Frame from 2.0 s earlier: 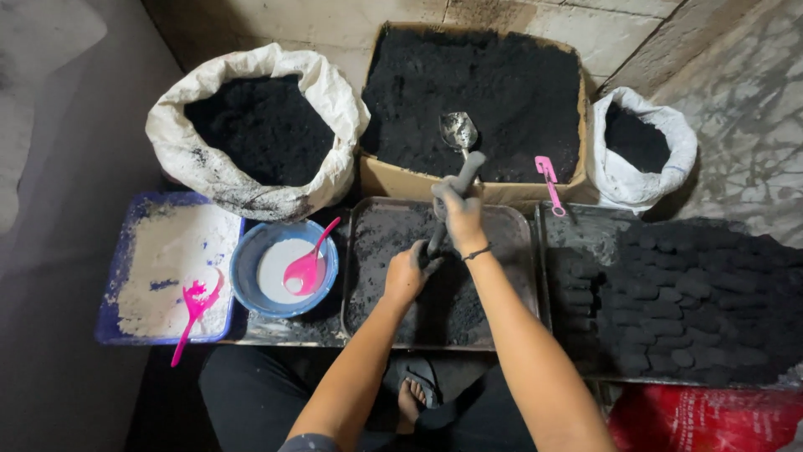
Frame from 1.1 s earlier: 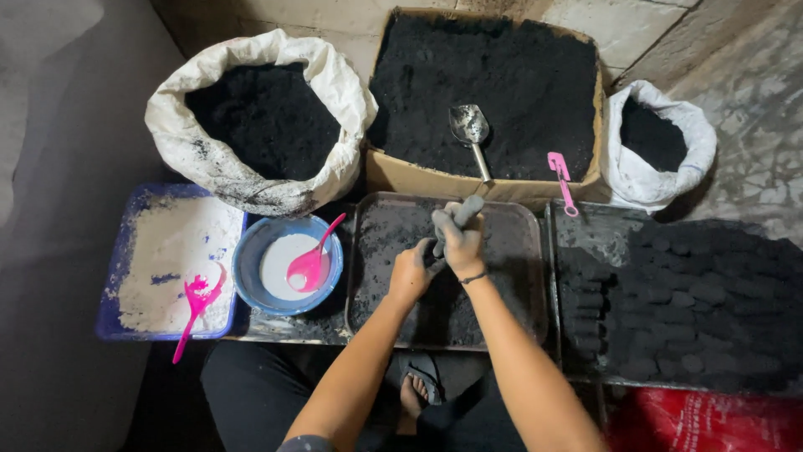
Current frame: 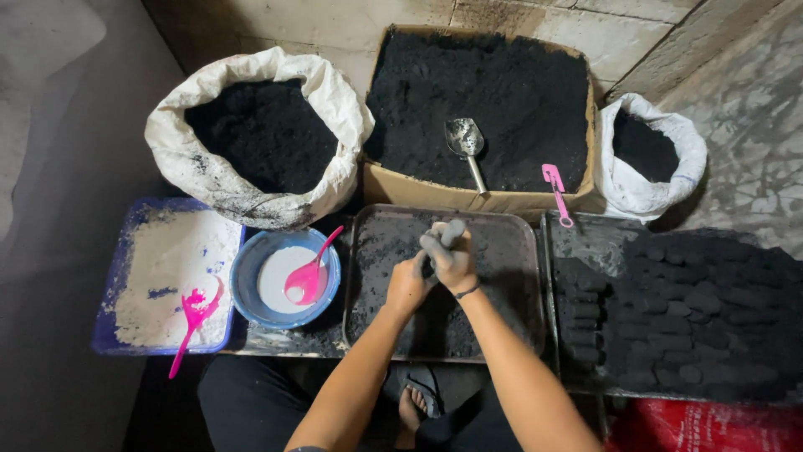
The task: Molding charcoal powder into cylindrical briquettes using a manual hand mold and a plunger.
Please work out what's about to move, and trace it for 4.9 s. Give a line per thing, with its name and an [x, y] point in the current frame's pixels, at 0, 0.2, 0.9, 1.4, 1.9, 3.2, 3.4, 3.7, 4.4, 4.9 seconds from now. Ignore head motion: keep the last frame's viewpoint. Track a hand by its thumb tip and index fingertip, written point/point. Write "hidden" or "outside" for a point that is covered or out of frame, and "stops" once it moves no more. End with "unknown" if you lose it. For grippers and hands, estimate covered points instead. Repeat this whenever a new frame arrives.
dark plunger rod: [440, 249] [450, 247] [460, 257] [441, 248] [487, 247] [465, 237] [464, 241] [459, 238] [539, 235] [484, 296]
right hand: [424, 233]/[450, 252] [434, 229]/[448, 254] [440, 243]/[452, 263] [425, 231]/[445, 250] [482, 218]/[487, 245] [452, 215]/[463, 237] [448, 218]/[459, 241] [445, 223]/[453, 245] [524, 205]/[528, 236] [482, 320]/[462, 305]

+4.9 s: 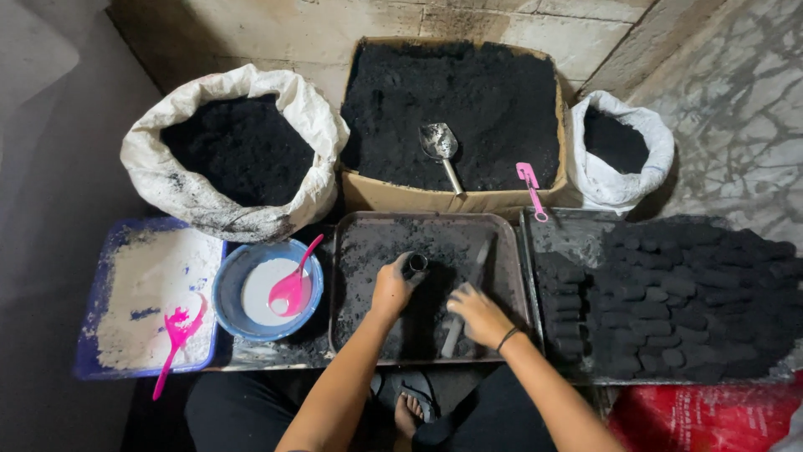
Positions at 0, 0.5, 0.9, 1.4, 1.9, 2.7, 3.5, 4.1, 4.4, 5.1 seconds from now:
dark plunger rod: [467, 296] [472, 310] [468, 304] [468, 304] [468, 304] [470, 302] [469, 374] [475, 380] [472, 385] [463, 366]
metal tube mold: [415, 267] [419, 281] [411, 261] [417, 266] [416, 271] [413, 269] [427, 255] [443, 259] [451, 268] [457, 286]
left hand: [421, 272]/[414, 255] [415, 288]/[415, 266] [421, 250]/[404, 253] [428, 252]/[407, 267] [418, 265]/[403, 277] [409, 250]/[417, 262] [424, 241]/[436, 259] [444, 251]/[443, 269] [454, 261]/[445, 275] [476, 282]/[457, 293]
right hand: [467, 320]/[446, 307] [459, 330]/[455, 312] [430, 297]/[443, 270] [446, 276]/[440, 277] [435, 276]/[435, 269] [463, 296]/[479, 292] [465, 358]/[452, 362] [466, 360]/[456, 367] [466, 361]/[455, 368] [455, 335]/[446, 342]

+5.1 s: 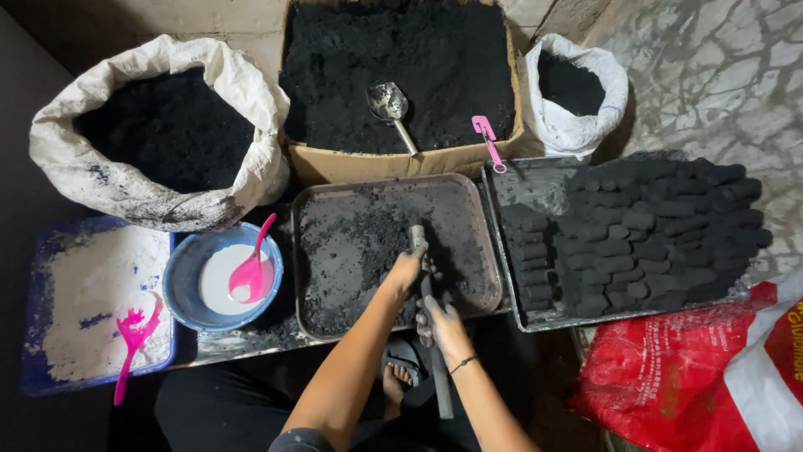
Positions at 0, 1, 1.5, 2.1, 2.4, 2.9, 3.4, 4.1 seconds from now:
dark plunger rod: [433, 326] [454, 262] [439, 260] stops
metal tube mold: [420, 249] [348, 233] stops
cylindrical charcoal briquette: hidden [416, 226] [415, 227] [403, 239] [402, 244] [411, 248] [533, 272] [531, 291]
left hand: [438, 241]/[423, 257] [357, 249]/[330, 229] [368, 247]/[365, 243] [413, 230]/[395, 227] [405, 237]/[395, 234] [416, 239]/[402, 237] [379, 236]/[373, 242] [352, 252]/[333, 244]
right hand: [423, 297]/[416, 305] [447, 255]/[457, 250] [413, 244]/[424, 213] [401, 257]/[404, 228] [396, 261]/[400, 230] [403, 261]/[409, 233] [509, 270]/[541, 265] [479, 273]/[513, 266]

